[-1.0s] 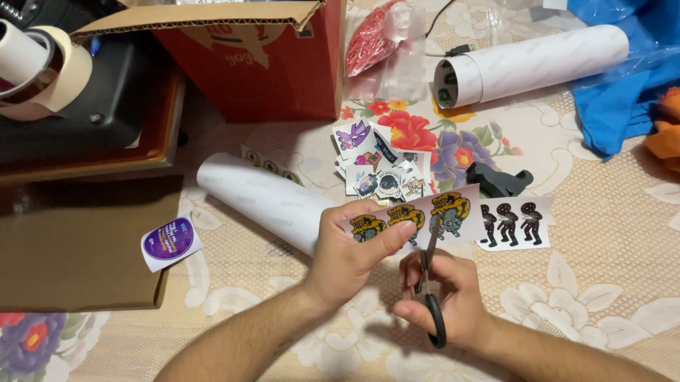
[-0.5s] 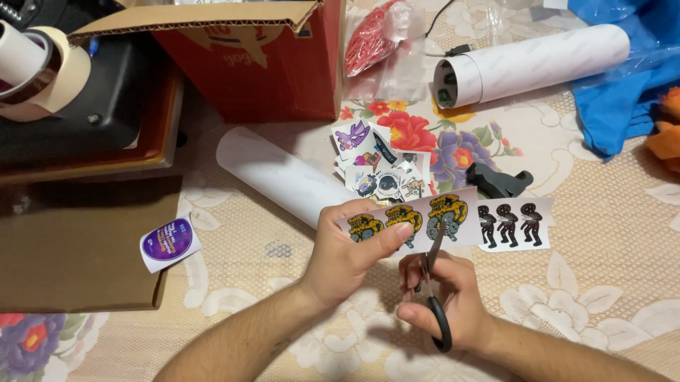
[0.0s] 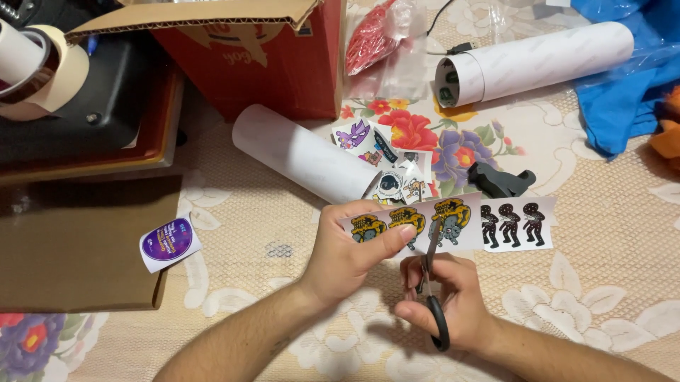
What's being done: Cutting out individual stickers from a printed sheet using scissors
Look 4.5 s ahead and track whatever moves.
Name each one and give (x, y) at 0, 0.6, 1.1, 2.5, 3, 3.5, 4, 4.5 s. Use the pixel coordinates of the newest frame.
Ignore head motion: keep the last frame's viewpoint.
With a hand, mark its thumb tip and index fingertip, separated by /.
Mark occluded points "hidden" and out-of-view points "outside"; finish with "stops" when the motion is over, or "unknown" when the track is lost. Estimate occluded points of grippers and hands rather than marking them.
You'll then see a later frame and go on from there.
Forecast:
black-handled scissors: (428, 284) (428, 285) (425, 280) (430, 269) (444, 231) (426, 268) (427, 266) (435, 261)
yellow cartoon sticker strip: (405, 225) (405, 226) (404, 225) (391, 226) (411, 196) (409, 191) (425, 211) (419, 208)
single yellow cartoon sticker: hidden hidden hidden (458, 235) (479, 196) (455, 189) (455, 189) hidden
left hand: (412, 229)/(407, 232) (413, 230)/(409, 230) (412, 228)/(410, 224) (414, 231)/(405, 236) (398, 206)/(394, 210) (392, 200)/(374, 220) (408, 218)/(398, 234) (416, 225)/(416, 235)
right hand: (397, 307)/(415, 292) (396, 310)/(416, 296) (394, 307)/(415, 292) (401, 290)/(419, 275) (410, 251)/(427, 250) (403, 292)/(415, 270) (400, 287)/(415, 274) (410, 281)/(420, 265)

